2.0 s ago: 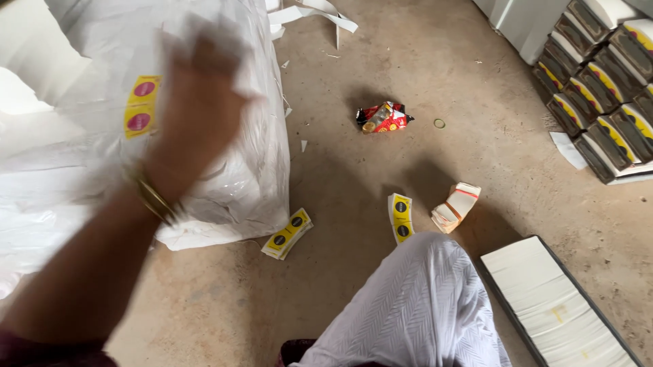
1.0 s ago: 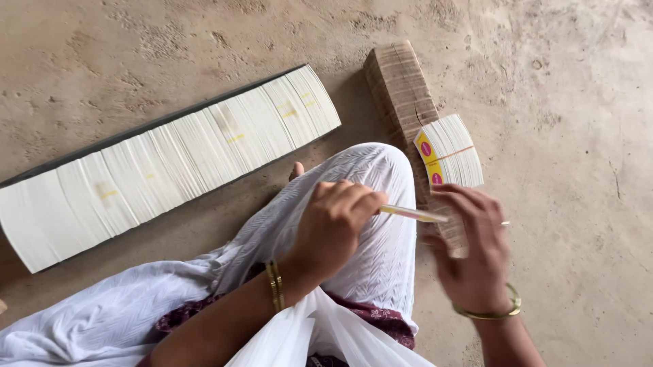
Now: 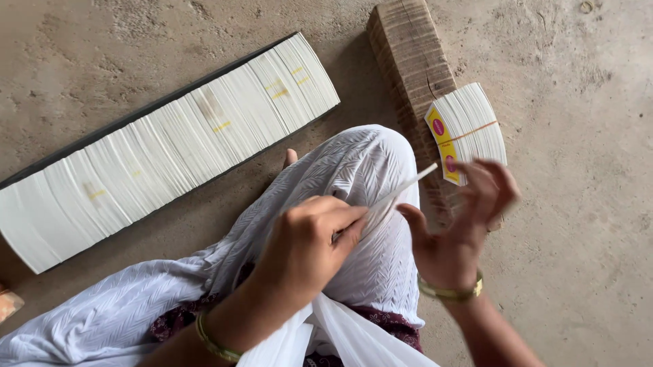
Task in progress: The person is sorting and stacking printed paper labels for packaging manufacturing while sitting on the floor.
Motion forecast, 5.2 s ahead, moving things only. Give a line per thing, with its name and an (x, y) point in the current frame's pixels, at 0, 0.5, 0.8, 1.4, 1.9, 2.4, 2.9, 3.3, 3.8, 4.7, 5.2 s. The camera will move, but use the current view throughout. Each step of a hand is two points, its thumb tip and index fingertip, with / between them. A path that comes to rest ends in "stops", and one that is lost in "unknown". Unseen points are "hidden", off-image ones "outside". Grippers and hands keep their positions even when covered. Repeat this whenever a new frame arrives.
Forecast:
thin stack of yellow and pink labels: (386, 198) (395, 200) (393, 208) (392, 211) (392, 215) (386, 229) (352, 274) (375, 314) (376, 261) (391, 227) (394, 233)
loose yellow label with pink circles: hidden hidden hidden hidden hidden (359, 205) (206, 357) outside (236, 344) (229, 318) (229, 318)
left hand: (364, 226)/(362, 217) (371, 232)/(369, 211) (364, 229)/(362, 208) (363, 232)/(363, 207) (364, 234)/(363, 204) (337, 206)/(329, 189) (185, 335)/(181, 314) (220, 339)/(224, 327) (221, 304)/(230, 297) (364, 236)/(358, 194) (360, 249)/(364, 194)
right hand: (395, 202)/(416, 181) (386, 222)/(421, 164) (386, 225)/(424, 165) (384, 228)/(421, 168) (386, 231)/(422, 170) (386, 239)/(406, 200) (372, 268)/(370, 248) (397, 317)/(361, 303) (406, 268)/(388, 257) (386, 236)/(394, 225) (388, 242)/(400, 222)

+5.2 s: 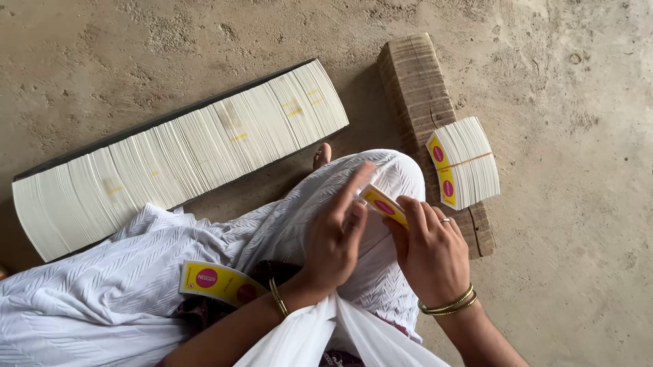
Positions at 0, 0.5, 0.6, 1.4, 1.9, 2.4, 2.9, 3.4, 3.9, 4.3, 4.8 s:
thin stack of yellow and pink labels: (396, 212) (395, 219) (404, 222) (400, 215) (398, 208) (354, 61) (337, 81) (334, 90) (331, 89) (329, 87) (327, 92)
left hand: (364, 211)/(369, 167) (370, 200)/(376, 195) (370, 201)/(377, 197) (384, 230)/(373, 171) (378, 197)/(387, 197) (333, 68)/(308, 36) (346, 70)/(299, 29) (339, 73)/(299, 31) (339, 78)/(297, 31) (337, 76)/(297, 33) (333, 77)/(296, 35)
right hand: (389, 221)/(402, 202) (404, 240)/(419, 219) (429, 250)/(436, 224) (402, 221)/(404, 202) (399, 215)/(402, 199) (357, 29)/(361, 33) (331, 61)/(337, 60) (323, 70)/(326, 65) (318, 68)/(322, 65) (338, 97)/(338, 93) (332, 116)/(333, 115)

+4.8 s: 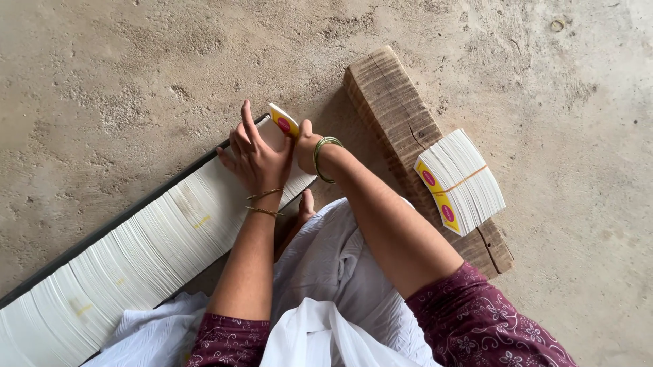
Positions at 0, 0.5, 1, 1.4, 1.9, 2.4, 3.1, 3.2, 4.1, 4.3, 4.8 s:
left hand: (293, 132)/(243, 102) (296, 137)/(243, 104) (311, 145)/(241, 106) (304, 144)/(235, 107) (309, 142)/(243, 107) (308, 139)/(245, 105) (322, 150)/(252, 109) (322, 150)/(252, 109) (317, 152)/(241, 114) stops
right hand: (304, 158)/(306, 154) (300, 156)/(305, 136) (312, 159)/(317, 145) (312, 152)/(314, 144) (280, 114)/(287, 108) (283, 118)/(286, 118) (315, 143)/(317, 132) (313, 145)/(316, 134) (316, 158)/(325, 156) (316, 157)/(322, 153) (324, 166)/(328, 153)

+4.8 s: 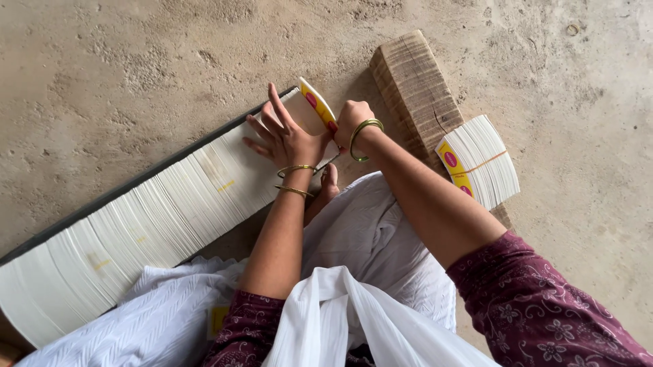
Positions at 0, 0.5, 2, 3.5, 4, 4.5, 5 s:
left hand: (335, 128)/(266, 84) (335, 127)/(265, 82) (319, 96)/(251, 50) (336, 119)/(266, 73) (334, 121)/(262, 74) (335, 118)/(262, 75) (340, 115)/(269, 73)
right hand: (342, 146)/(346, 133) (332, 136)/(339, 133) (309, 94)/(318, 86) (333, 128)/(338, 124) (331, 129)/(340, 128) (339, 129)/(345, 129) (311, 89)/(320, 89)

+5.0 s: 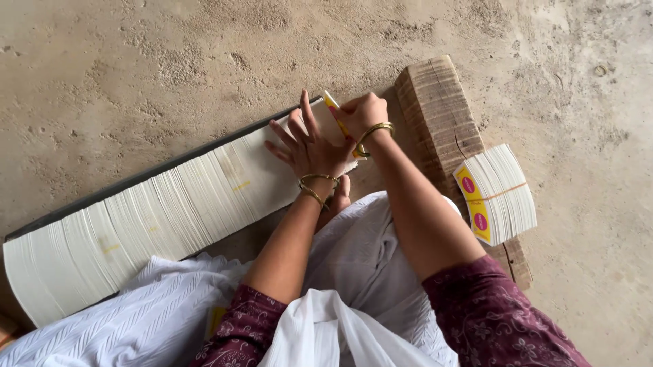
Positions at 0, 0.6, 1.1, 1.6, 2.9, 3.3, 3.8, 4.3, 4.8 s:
left hand: (361, 138)/(298, 92) (359, 136)/(298, 91) (361, 140)/(298, 92) (360, 139)/(295, 93) (359, 133)/(296, 89) (364, 133)/(297, 90) (362, 140)/(295, 92) (360, 139)/(297, 91) (359, 124)/(297, 87)
right hand: (335, 109)/(343, 110) (337, 112)/(340, 109) (356, 147)/(363, 146) (356, 154)/(362, 150) (339, 107)/(343, 107) (357, 133)/(360, 132) (359, 153)/(365, 151) (361, 156)/(366, 153) (339, 106)/(346, 103)

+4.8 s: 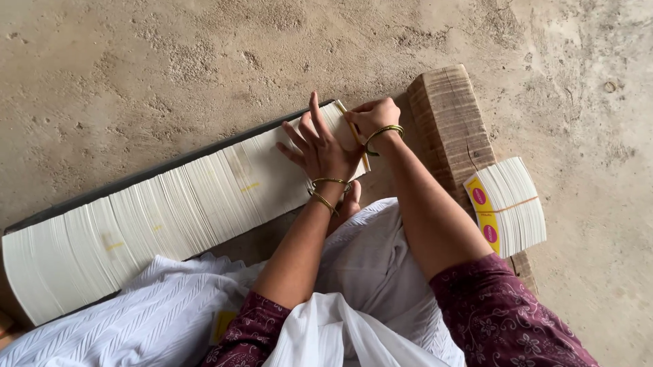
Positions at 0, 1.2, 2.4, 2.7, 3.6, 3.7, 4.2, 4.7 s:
long dark tray filled with labels: (188, 206) (188, 206) (188, 206) (204, 215) (219, 213) (208, 202) (200, 228) (200, 228)
orange and white banded label bundle: (2, 336) (2, 336) (2, 336) (2, 336) (2, 336) (2, 336) (34, 331) outside
left hand: (366, 134)/(308, 95) (369, 141)/(307, 95) (311, 155)/(296, 126) (34, 249)/(2, 268) (18, 254)/(18, 266) (5, 238)/(7, 254) (37, 351)/outside outside
right hand: (347, 115)/(353, 112) (363, 149)/(370, 146) (360, 157)/(365, 156) (342, 136)/(354, 143) (371, 127)/(373, 133) (369, 124)/(373, 129) (392, 126)/(402, 114) (297, 229)/(320, 230)

